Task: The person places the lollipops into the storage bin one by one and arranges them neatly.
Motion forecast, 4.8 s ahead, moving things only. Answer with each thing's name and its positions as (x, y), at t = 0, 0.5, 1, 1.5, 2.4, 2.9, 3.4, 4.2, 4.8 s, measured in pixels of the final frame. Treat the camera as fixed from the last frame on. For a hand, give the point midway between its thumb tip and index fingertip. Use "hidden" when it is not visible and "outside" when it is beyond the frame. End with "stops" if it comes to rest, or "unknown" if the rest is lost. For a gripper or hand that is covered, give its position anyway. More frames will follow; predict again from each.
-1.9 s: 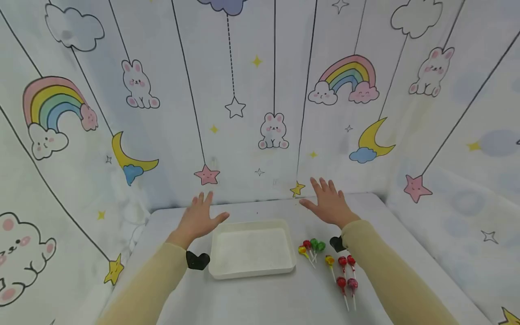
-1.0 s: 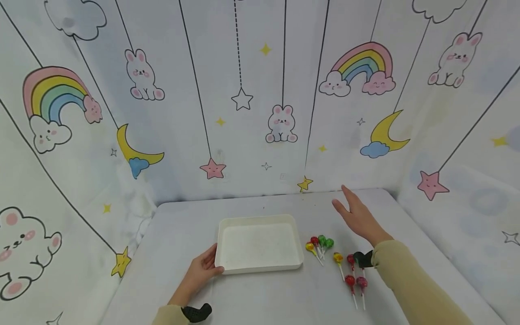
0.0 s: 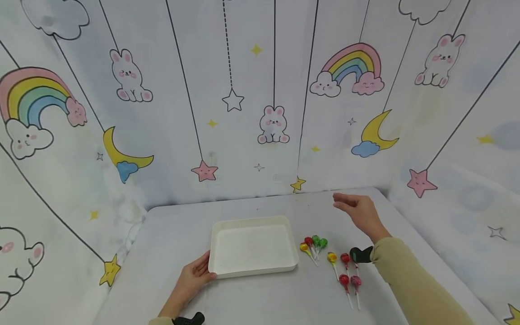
red lollipop: (354, 258) (354, 258) (354, 255) (350, 241) (258, 222) (221, 235) stops
right hand: (337, 201) (357, 247) (354, 256) (350, 242) (259, 223) (220, 237) (216, 237) (225, 230) (321, 222)

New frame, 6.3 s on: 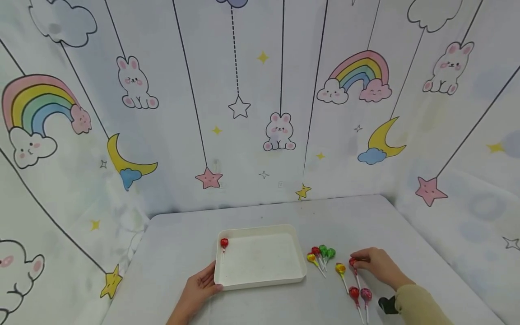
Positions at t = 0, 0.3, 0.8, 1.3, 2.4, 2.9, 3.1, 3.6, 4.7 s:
red lollipop: (353, 264) (353, 256) (336, 232) (270, 226) (224, 264) stops
right hand: (354, 264) (355, 257) (337, 234) (272, 227) (224, 266) (223, 269) (223, 270) (223, 269) (313, 232)

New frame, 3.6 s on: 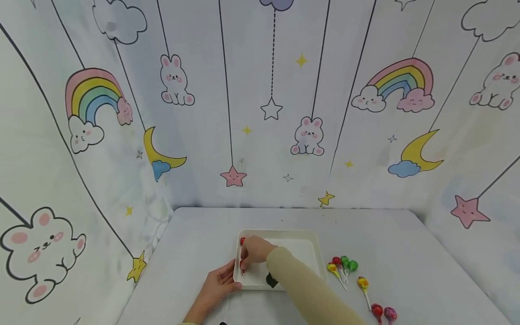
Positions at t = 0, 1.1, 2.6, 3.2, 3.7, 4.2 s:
green lollipop: (353, 265) (353, 265) (353, 240) (285, 232) (259, 241) (254, 242)
right hand: (243, 268) (337, 241) (354, 242) (286, 233) (259, 243) (253, 243)

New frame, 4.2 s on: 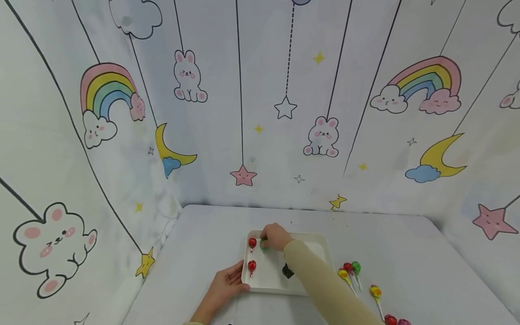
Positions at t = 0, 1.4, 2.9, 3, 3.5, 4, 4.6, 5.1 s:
pink lollipop: (404, 322) hidden (405, 322) (405, 322) (409, 312) (387, 270) (304, 238) (271, 241)
right hand: (262, 245) (269, 240) (406, 324) (407, 324) (411, 316) (387, 271) (305, 239) (271, 242)

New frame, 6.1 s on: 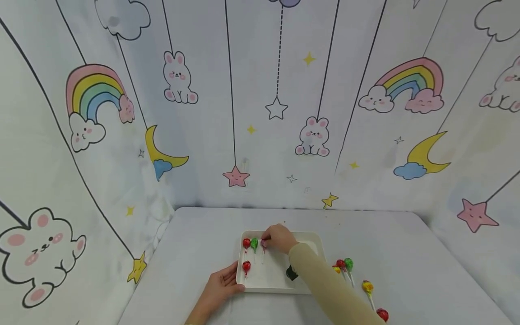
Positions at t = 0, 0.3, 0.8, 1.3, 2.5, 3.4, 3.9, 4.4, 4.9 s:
yellow lollipop: (367, 286) (367, 286) (367, 286) (367, 286) (367, 286) (367, 285) (369, 274) (337, 248) (283, 250)
right hand: (263, 245) (263, 245) (263, 245) (264, 244) (354, 261) (367, 287) (369, 275) (337, 249) (282, 251)

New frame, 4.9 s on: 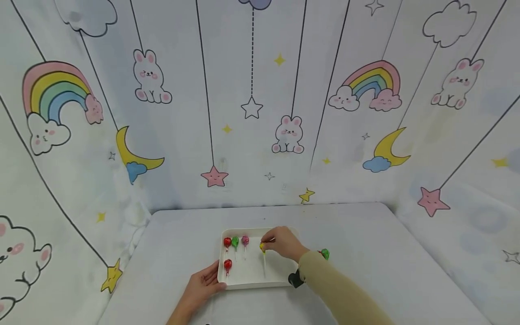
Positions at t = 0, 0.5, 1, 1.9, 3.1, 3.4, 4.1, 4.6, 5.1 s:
yellow lollipop: (263, 246) (245, 258) (239, 264) stops
red lollipop: (356, 298) (356, 298) (356, 298) (356, 298) hidden hidden (358, 298) (357, 296) (342, 265)
right hand: (263, 247) (244, 259) (238, 265) (235, 266) (271, 248) (319, 252) (359, 298) (357, 297) (343, 268)

